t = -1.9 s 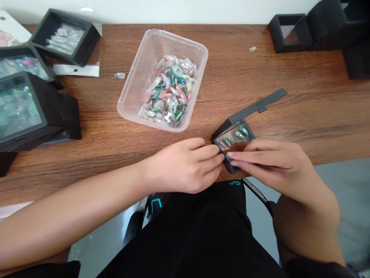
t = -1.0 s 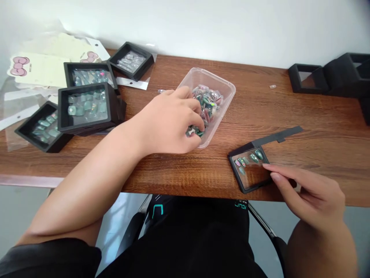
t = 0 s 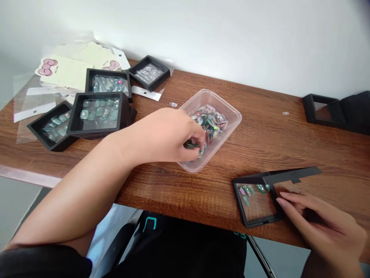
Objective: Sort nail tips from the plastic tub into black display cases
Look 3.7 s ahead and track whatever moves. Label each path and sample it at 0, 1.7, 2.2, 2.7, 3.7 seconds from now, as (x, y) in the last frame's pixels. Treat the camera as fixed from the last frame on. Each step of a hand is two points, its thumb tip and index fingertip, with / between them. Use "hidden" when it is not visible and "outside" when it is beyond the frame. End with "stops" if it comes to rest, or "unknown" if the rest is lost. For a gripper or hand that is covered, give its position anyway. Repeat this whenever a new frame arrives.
green nail tip: hidden (187, 132) (216, 182) (247, 236) (262, 199)
left hand: (193, 148)/(198, 149) (202, 131)/(248, 97) (213, 152)/(261, 149) (227, 240)/(234, 249) (238, 201)/(245, 201)

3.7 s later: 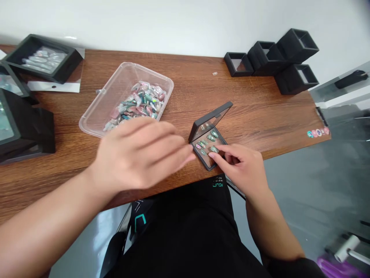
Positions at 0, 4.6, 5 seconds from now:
green nail tip: (214, 149) (206, 150) (206, 150)
wide green nail tip: hidden (127, 118) (158, 142)
left hand: (185, 155)/(189, 152) (126, 125)/(113, 135) (150, 128)/(145, 146)

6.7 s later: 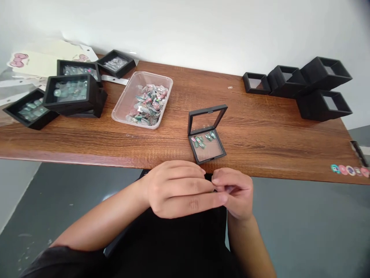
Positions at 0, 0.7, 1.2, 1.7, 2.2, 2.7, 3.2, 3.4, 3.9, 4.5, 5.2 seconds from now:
left hand: (209, 204)/(221, 201) (193, 163)/(203, 159) (196, 161)/(206, 159) (197, 160)/(206, 159) (195, 165)/(203, 163) (195, 164)/(199, 165) (196, 165)/(197, 165) stops
right hand: (215, 198)/(209, 189) (201, 146)/(201, 144) (203, 151)/(205, 150) (203, 148)/(203, 144) (203, 144)/(203, 145) (208, 138)/(208, 142) (204, 142)/(205, 144) (204, 141)/(205, 144) (212, 139)/(214, 142) (206, 148)/(208, 151) (207, 148)/(210, 149)

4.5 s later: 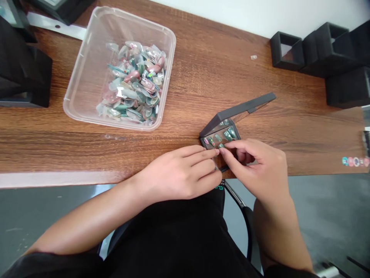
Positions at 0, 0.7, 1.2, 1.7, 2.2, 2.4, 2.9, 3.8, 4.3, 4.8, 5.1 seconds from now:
slim teal nail tip: hidden hidden (224, 193) (229, 195) (255, 158) (237, 148) (231, 148) hidden hidden (230, 149) (229, 149)
left hand: (214, 176)/(212, 175) (214, 180)/(215, 179) (215, 207)/(218, 210) (219, 214)/(225, 220) (224, 191)/(234, 174) (205, 172)/(218, 169) (203, 172)/(215, 169) (210, 174)/(221, 161) stops
right hand: (223, 150)/(225, 152) (226, 149)/(227, 150) (225, 202)/(222, 191) (229, 196)/(227, 196) (256, 161)/(255, 162) (243, 150)/(238, 150) (237, 151)/(233, 155) (232, 150)/(227, 154) (225, 153)/(218, 152) (232, 153)/(232, 152) (235, 153)/(236, 143)

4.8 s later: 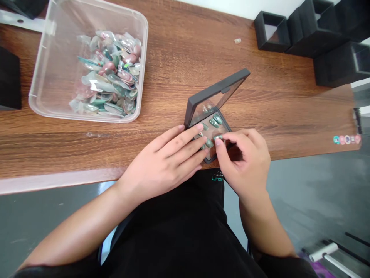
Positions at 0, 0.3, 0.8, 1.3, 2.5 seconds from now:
slim teal nail tip: (219, 137) (218, 137) (214, 132) (211, 132) (211, 136)
right hand: (220, 141)/(221, 140) (224, 141)/(223, 131) (217, 135)/(217, 135) (215, 133)/(215, 132) (220, 145)/(217, 145)

